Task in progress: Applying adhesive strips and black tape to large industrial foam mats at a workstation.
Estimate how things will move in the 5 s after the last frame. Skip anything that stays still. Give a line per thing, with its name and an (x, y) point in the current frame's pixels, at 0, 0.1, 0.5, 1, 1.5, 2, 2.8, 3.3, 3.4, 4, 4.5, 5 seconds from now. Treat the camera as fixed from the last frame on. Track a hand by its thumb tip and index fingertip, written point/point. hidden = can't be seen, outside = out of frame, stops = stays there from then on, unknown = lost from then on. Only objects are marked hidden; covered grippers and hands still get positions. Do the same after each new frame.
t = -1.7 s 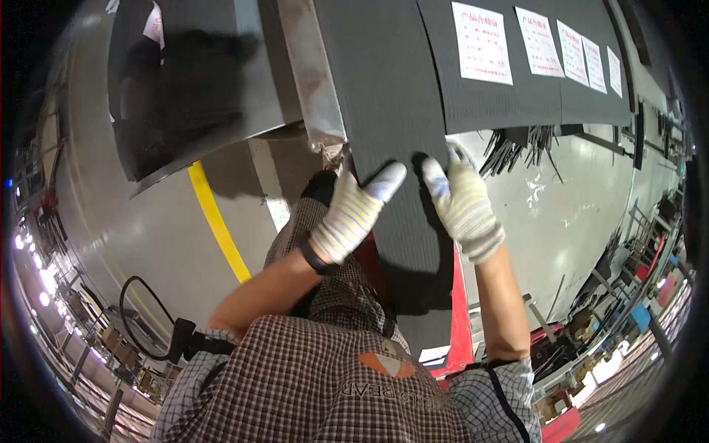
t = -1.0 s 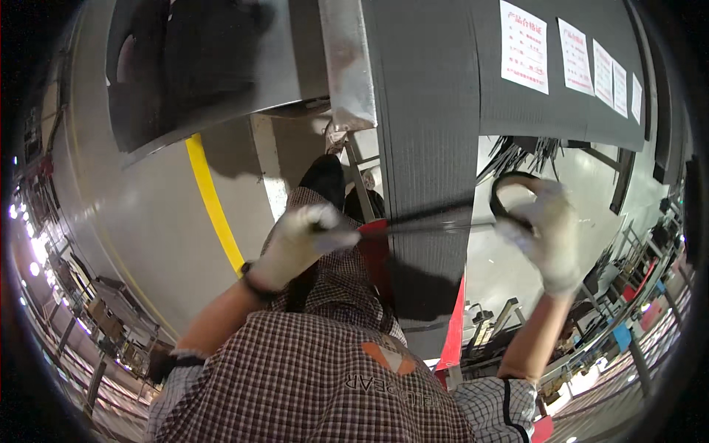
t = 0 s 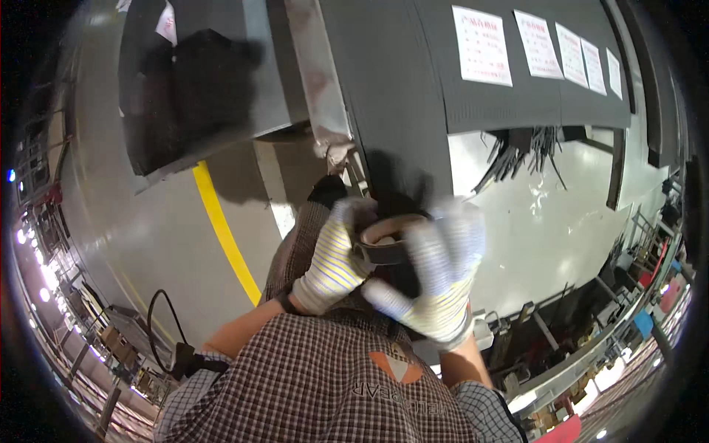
roll of black tape: (392, 238) (377, 234) (459, 189) (456, 153) (474, 193) (487, 221) (499, 215) (490, 195) (472, 188) (471, 204) (397, 250) (459, 194)
bundle of black foam strips: (393, 144) (393, 144) (406, 155) (409, 207) (420, 257) (423, 258) (423, 258) (423, 258) (423, 258) (418, 225) (424, 216) (421, 273)
left hand: (382, 244)/(372, 210) (381, 236)/(380, 200) (409, 234)/(397, 198) (404, 199)/(397, 177) (414, 241)/(374, 199) (389, 277)/(375, 258) (395, 263)/(376, 254) (361, 248)/(357, 247) (356, 212)/(366, 204) (429, 199)/(449, 178) (353, 230)/(379, 211) (443, 195)/(437, 178)
right hand: (378, 265)/(422, 218) (368, 287)/(376, 251) (456, 186)/(453, 181) (420, 165)/(449, 166) (426, 215)/(452, 200) (449, 245)/(470, 215) (471, 235)/(482, 201) (474, 217)/(486, 207) (450, 203)/(455, 185) (391, 254)/(458, 216) (380, 271)/(421, 216) (460, 196)/(459, 192)

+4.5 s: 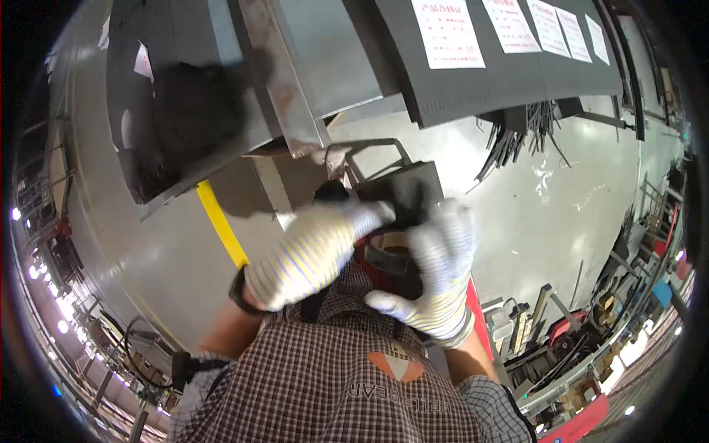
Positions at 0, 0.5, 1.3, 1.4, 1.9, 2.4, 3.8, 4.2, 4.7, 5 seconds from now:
roll of black tape: (391, 251) (452, 187) (487, 260) (485, 259) (461, 280) (414, 317) (480, 122) (484, 123) (515, 229) (549, 199)
bundle of black foam strips: (408, 216) (419, 272) (415, 264) (415, 264) (402, 262) (284, 67) (251, 44) stops
bundle of black foam strips: (443, 66) (443, 66) (443, 66) (443, 66) (443, 66) (443, 66) outside (470, 50) (464, 95) (464, 95)
long metal bar: (277, 75) (277, 75) outside outside (387, 49) stops
left hand: (345, 236)/(369, 214) (431, 190)/(424, 173) (410, 73)/(332, 22) (411, 85)/(338, 33) (352, 220)/(378, 204) (356, 262)/(367, 237) (411, 99)/(400, 94) (447, 193)/(436, 180) (473, 279)/(465, 267) (417, 252)/(399, 258)
right hand: (370, 274)/(404, 216) (452, 189)/(451, 185) (482, 255)/(481, 259) (479, 257)/(480, 258) (431, 347)/(455, 321) (342, 317)/(395, 280) (490, 84)/(471, 82) (493, 80)/(477, 88) (507, 265)/(486, 249) (521, 238)/(522, 212)

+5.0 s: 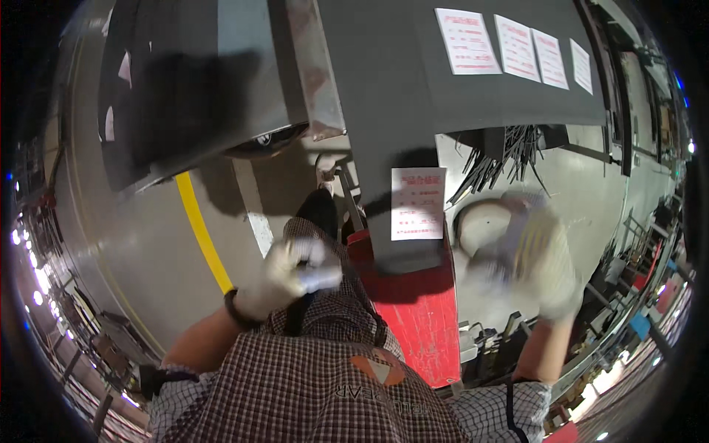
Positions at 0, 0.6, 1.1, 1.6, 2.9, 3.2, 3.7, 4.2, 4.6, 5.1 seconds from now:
roll of black tape: (487, 229) (442, 223) (402, 218) (450, 183) (460, 195) (467, 205) (379, 255) (448, 197) (469, 207) (402, 270)
bundle of black foam strips: (388, 122) (394, 119) (382, 119) (384, 114) (403, 156) (401, 161) (391, 137) (389, 149) stops
left hand: (345, 267)/(327, 270) (381, 194)/(386, 187) (360, 212)/(379, 202) (398, 213)/(386, 193) (361, 208)/(360, 204) (402, 196)/(401, 186) (365, 255)/(360, 232) (403, 245)/(386, 207) (394, 228)/(377, 190) (372, 312)/(354, 303)
right hand: (450, 267)/(455, 240) (376, 240)/(411, 194) (375, 271)/(388, 232) (444, 183)/(439, 179) (446, 209)/(450, 197) (385, 257)/(453, 208) (364, 261)/(415, 203) (436, 202)/(436, 202) (424, 208)/(449, 212) (398, 309)/(393, 288)

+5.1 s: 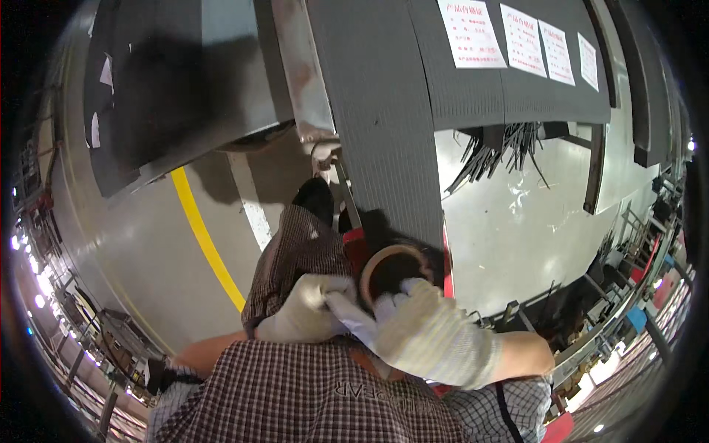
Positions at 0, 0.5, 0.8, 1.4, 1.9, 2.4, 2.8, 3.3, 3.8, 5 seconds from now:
roll of black tape: (395, 277) (451, 185) (437, 201) (401, 241) (443, 156) (464, 195) (421, 276) (453, 192) stops
bundle of black foam strips: (388, 150) (388, 150) (397, 164) (382, 149) (391, 173) (401, 251) (391, 233) (391, 233) (399, 215) (408, 284)
left hand: (366, 314)/(349, 305) (348, 176)/(362, 179) (369, 198)/(375, 184) (373, 228)/(373, 207) (375, 188)/(367, 163) (385, 202)/(382, 186) (373, 310)/(359, 294) (363, 232)/(364, 205) (418, 190)/(431, 182) (420, 186)/(415, 133)
right hand: (392, 315)/(388, 293) (414, 231)/(473, 186) (372, 248)/(436, 210) (385, 275)/(386, 249) (430, 185)/(435, 174) (411, 216)/(440, 199) (407, 311)/(401, 275) (439, 206)/(479, 179) (372, 254)/(436, 213) (450, 197)/(450, 193)

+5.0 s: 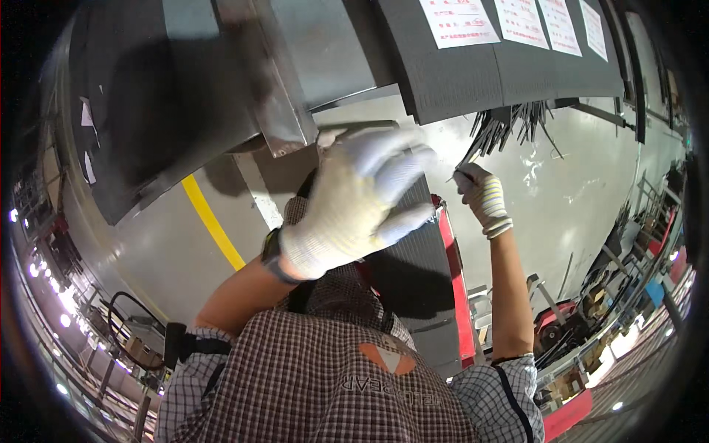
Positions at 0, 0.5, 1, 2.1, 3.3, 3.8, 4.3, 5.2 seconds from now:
roll of black tape: (463, 176) (476, 244) (478, 291) (248, 62) (507, 126) (488, 110) (504, 244) (383, 184)
bundle of black foam strips: (412, 282) (412, 282) (413, 278) (112, 42) (178, 39) stops
bundle of black foam strips: (449, 61) (449, 61) (449, 61) (449, 61) outside (453, 50) (443, 57) (434, 79)
long metal bar: (264, 78) outside (370, 42) stops
left hand: (411, 185)/(400, 129) (392, 63)/(304, 12) (376, 235)/(378, 195) (214, 140)/(234, 111) (372, 73)/(384, 72) (440, 214)/(431, 196) (462, 288)/(451, 274) (395, 187)/(396, 169)
right hand: (456, 181)/(456, 177) (468, 242)/(469, 236) (442, 325)/(461, 288) (194, 133)/(229, 46) (500, 125)/(489, 118) (499, 77)/(479, 70) (492, 282)/(465, 263) (422, 209)/(466, 158)

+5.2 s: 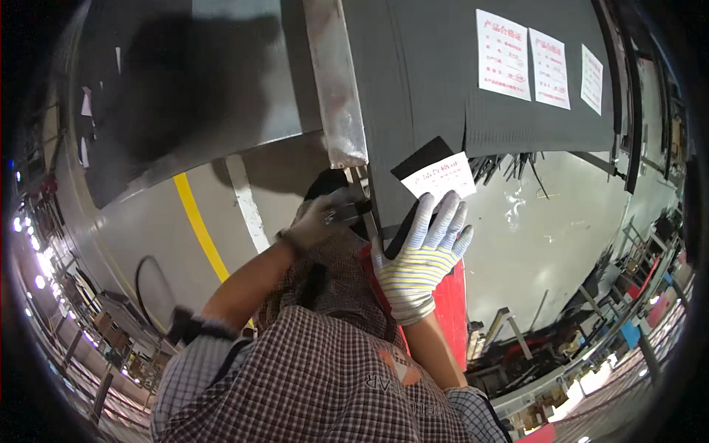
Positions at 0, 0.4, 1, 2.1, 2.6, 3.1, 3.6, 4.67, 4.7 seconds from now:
roll of black tape: (350, 209) (373, 253) (474, 190) (492, 211) (475, 213) (393, 261) (472, 207) (507, 217) (497, 209)
bundle of black foam strips: (410, 116) (401, 113) (404, 121) (418, 169) (421, 164) (416, 158) (410, 156) (420, 181) (420, 181)
left hand: (361, 214)/(366, 197) (360, 215)/(383, 204) (395, 197)/(395, 172) (366, 252)/(352, 248) (405, 198)/(401, 190) (382, 257)/(387, 225) (419, 249)/(393, 198) (356, 267)/(349, 260) (361, 251)/(358, 243)
right hand: (381, 240)/(429, 199) (385, 282)/(395, 248) (469, 190)/(464, 187) (466, 244)/(485, 236) (391, 256)/(457, 219) (375, 293)/(402, 248) (464, 200)/(467, 199) (466, 256)/(475, 234) (464, 244)/(472, 225)

